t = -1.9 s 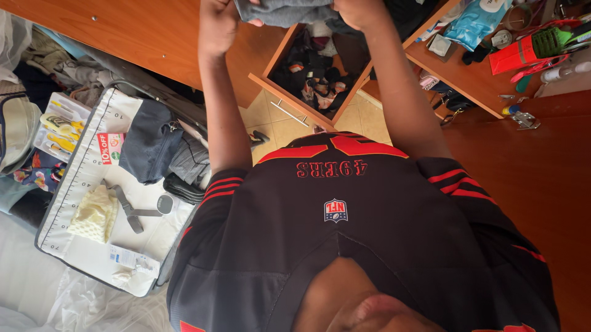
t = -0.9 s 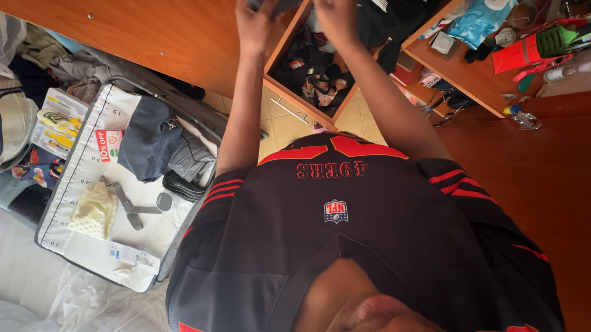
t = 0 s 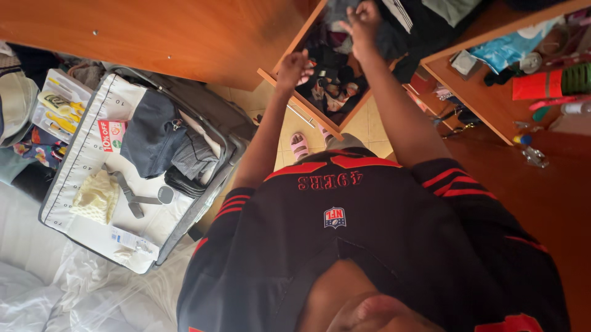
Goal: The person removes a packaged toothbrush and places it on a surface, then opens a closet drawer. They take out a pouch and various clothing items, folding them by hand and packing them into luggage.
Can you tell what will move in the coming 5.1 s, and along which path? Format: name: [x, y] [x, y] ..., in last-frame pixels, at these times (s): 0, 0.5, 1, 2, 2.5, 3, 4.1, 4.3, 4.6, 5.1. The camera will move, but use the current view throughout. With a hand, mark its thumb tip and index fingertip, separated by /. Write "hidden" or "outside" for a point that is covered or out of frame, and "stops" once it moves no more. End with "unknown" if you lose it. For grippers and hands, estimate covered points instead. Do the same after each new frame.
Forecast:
grey folded garment: [343, 11] outside outside hidden hidden hidden hidden hidden hidden hidden
black garment: [323, 63] [323, 63] [323, 63] [311, 68] [318, 42] [310, 44] [335, 34] [330, 40] [316, 30] [320, 24]
left hand: [305, 50]/[306, 61] [293, 62]/[293, 69] [297, 70]/[294, 77] [305, 58]/[310, 55] [307, 7]/[315, 12] outside [327, 47]/outside [324, 53]/[321, 4] [312, 31]/[307, 15] [320, 25]/[312, 4]
right hand: [348, 7]/[356, 8] outside outside [320, 79]/[327, 64] [327, 52]/[332, 41] [323, 55]/[320, 40] [331, 43]/[331, 3] [333, 51]/[325, 16] [335, 28]/outside [320, 38]/[322, 11]

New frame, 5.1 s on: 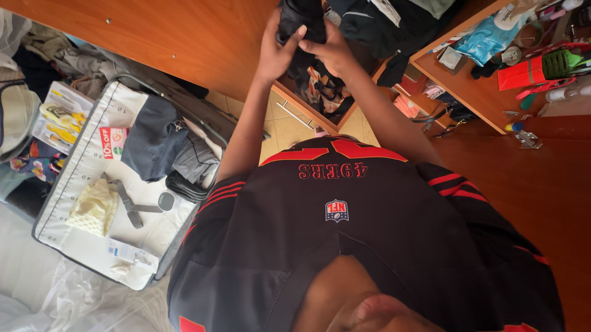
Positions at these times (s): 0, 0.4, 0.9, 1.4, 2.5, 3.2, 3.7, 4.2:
black garment: [303, 30] [292, 42] [267, 58] [255, 76] [266, 83] [264, 88] [262, 92] [259, 96]
navy zip pouch: [153, 137] [153, 137] [153, 137] [153, 137] [216, 82] [210, 80] [216, 83] [203, 87]
left hand: [303, 31]/[294, 12] [294, 47]/[290, 35] [274, 61]/[266, 56] [254, 93]/[252, 81] [263, 87]/[261, 75] [258, 94]/[262, 82] [226, 124]/[227, 112] [252, 85]/[251, 82]
right hand: [304, 44]/[305, 19] [300, 51]/[300, 34] [285, 63]/[278, 58] [270, 69]/[263, 59] [263, 64]/[260, 57] [267, 70]/[258, 64] [268, 66]/[255, 71] [268, 73]/[250, 65]

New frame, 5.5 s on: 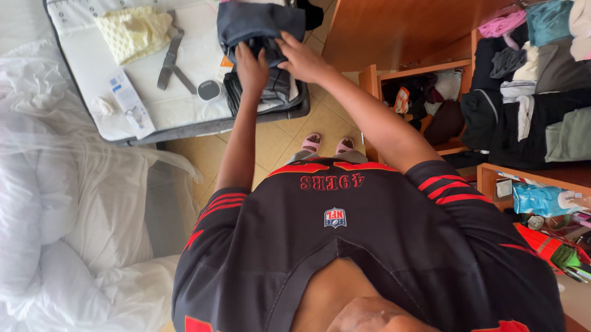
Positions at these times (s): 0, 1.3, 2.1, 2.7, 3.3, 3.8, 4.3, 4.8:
black garment: [260, 50] [247, 62] hidden hidden hidden hidden hidden hidden
navy zip pouch: [260, 26] [255, 36] [258, 32] [266, 32] [231, 45] [212, 42] outside outside
orange plaid cloth: [402, 101] [402, 101] [402, 101] [402, 101] [402, 101] [402, 101] [402, 101] [429, 33]
left hand: [262, 48]/[243, 38] [220, 61]/[215, 43] [239, 50]/[235, 55] [238, 46]/[237, 39] [180, 47]/[179, 48] [247, 28]/[248, 18] [355, 55]/[356, 50] [371, 48]/[367, 48]
right hand: [280, 64]/[278, 36] [272, 72]/[268, 56] [249, 61]/[257, 60] [263, 45]/[269, 53] [276, 42]/[282, 49] [342, 93]/[341, 92] [380, 91]/[376, 94] [379, 97]/[376, 97]

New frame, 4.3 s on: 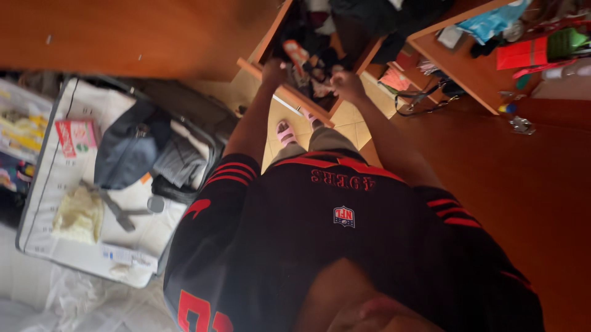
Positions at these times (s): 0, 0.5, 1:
left hand: [287, 64]/[286, 59] [294, 52]/[292, 53] [286, 44]/[284, 45]

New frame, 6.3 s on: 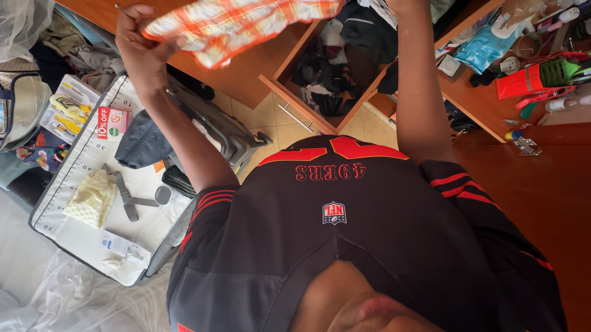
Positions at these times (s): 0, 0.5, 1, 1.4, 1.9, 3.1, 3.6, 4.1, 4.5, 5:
orange plaid cloth: [242, 23] [329, 41] [306, 33] [276, 52] [252, 25] [265, 28] [297, 28] [278, 31] [271, 19] [268, 20]
left hand: [185, 36]/[150, 11] [314, 67]/[296, 21] [248, 21]/[244, 18] outside [193, 1]/[198, 1] [196, 4]/[196, 6] outside/[241, 10] [230, 1]/outside [219, 0]/[219, 6] [201, 0]/[209, 3]

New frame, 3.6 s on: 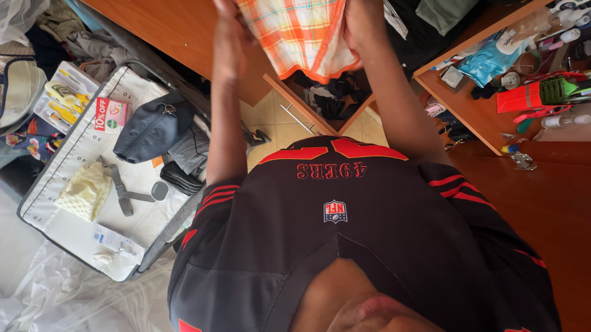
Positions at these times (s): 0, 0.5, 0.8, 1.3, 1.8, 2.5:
orange plaid cloth: [300, 37] [282, 38] [275, 27] [274, 27] [271, 28] [273, 18]
left hand: [222, 3]/[246, 16] [237, 6]/[229, 2] [227, 5]/[227, 10] [210, 3]/[218, 6] [208, 9]/[217, 5] [237, 29]/outside

